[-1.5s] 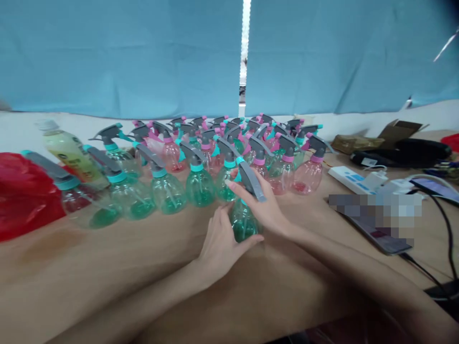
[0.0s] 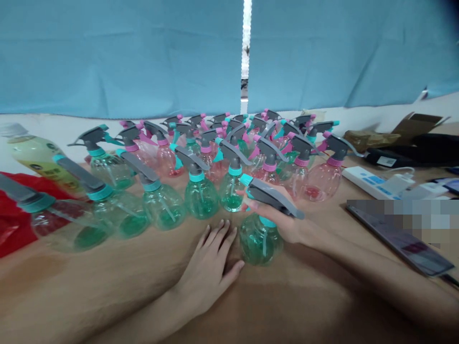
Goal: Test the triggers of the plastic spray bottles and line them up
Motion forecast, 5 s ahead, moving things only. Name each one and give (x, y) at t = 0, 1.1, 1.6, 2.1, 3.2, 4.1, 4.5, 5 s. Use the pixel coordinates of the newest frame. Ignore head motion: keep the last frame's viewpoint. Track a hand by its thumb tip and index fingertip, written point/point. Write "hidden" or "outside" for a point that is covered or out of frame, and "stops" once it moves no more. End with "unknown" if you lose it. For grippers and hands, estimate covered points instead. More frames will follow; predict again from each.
right hand: (246, 203)/(246, 211) (250, 212)/(233, 190) stops

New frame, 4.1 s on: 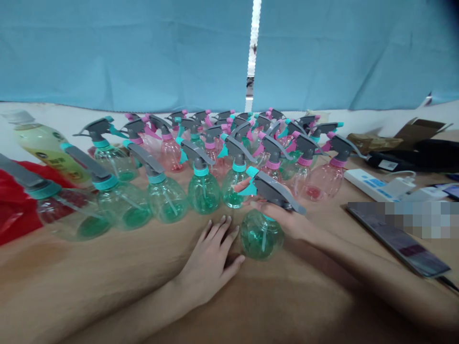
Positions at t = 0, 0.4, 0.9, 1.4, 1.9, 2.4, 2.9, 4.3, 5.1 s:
right hand: (253, 205)/(239, 188) (253, 205)/(239, 184) (254, 206)/(239, 187) (253, 208)/(241, 194) (258, 211)/(253, 205) (255, 207)/(240, 187) (254, 205)/(240, 186) unknown

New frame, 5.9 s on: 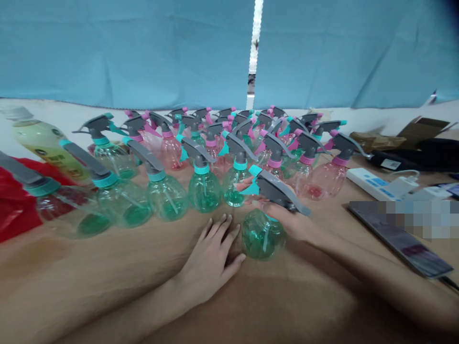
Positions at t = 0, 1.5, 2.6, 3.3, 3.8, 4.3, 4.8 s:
green spray bottle with grey and teal trigger: (266, 222) hidden (252, 225) (138, 272) (15, 293) (14, 254) (14, 225)
green spray bottle with grey and teal trigger: (63, 203) (63, 203) (63, 203) (63, 203) (63, 203) (64, 216) (64, 220)
left hand: (244, 256)/(239, 228) (243, 256)/(240, 228) (245, 261)/(237, 220) (146, 306)/(119, 258) outside unknown

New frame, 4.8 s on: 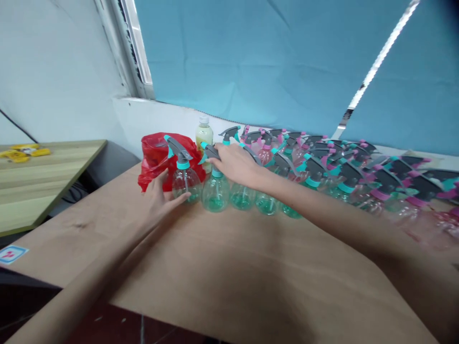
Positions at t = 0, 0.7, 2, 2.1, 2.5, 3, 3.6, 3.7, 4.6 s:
green spray bottle with grey and teal trigger: (216, 183) (303, 235) (356, 237) (374, 234) (374, 237) (377, 237) (373, 237) stops
left hand: (187, 191)/(167, 170) (321, 267)/(304, 221) (363, 272)/(347, 225) (357, 271)/(343, 226) (356, 271)/(341, 231) (357, 271)/(340, 232) (354, 271)/(336, 231) (357, 271)/(339, 230) (358, 271)/(340, 231)
right hand: (211, 160)/(217, 157) (341, 214)/(334, 208) (389, 207)/(382, 202) (390, 207)/(382, 203) (389, 207)/(382, 211) (395, 208)/(381, 210) (385, 211)/(372, 201) stops

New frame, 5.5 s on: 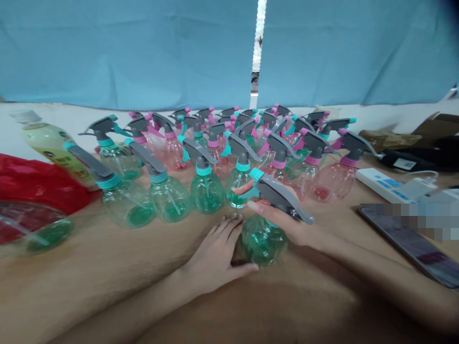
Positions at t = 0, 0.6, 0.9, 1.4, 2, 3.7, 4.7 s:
left hand: (260, 271)/(249, 225) (260, 271)/(249, 225) (260, 271)/(250, 227) (260, 270)/(248, 226) (241, 258)/(236, 226) stops
right hand: (251, 207)/(244, 196) (251, 204)/(246, 200) (252, 202)/(255, 207) (253, 205)/(249, 199) (254, 206)/(248, 196) (252, 207)/(247, 198) (251, 203)/(257, 208)

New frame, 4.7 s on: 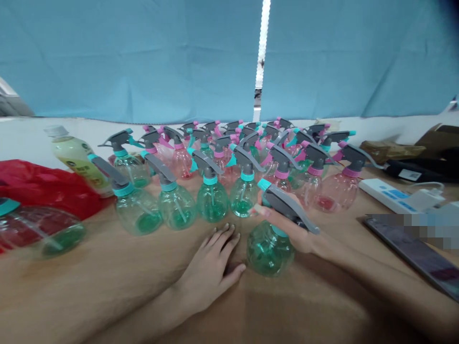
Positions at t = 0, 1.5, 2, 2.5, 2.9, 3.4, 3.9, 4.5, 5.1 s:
right hand: (257, 211)/(262, 216) (258, 215)/(251, 206) (257, 214)/(251, 206) (256, 211)/(258, 215) (257, 210)/(259, 216) (257, 213)/(250, 204) stops

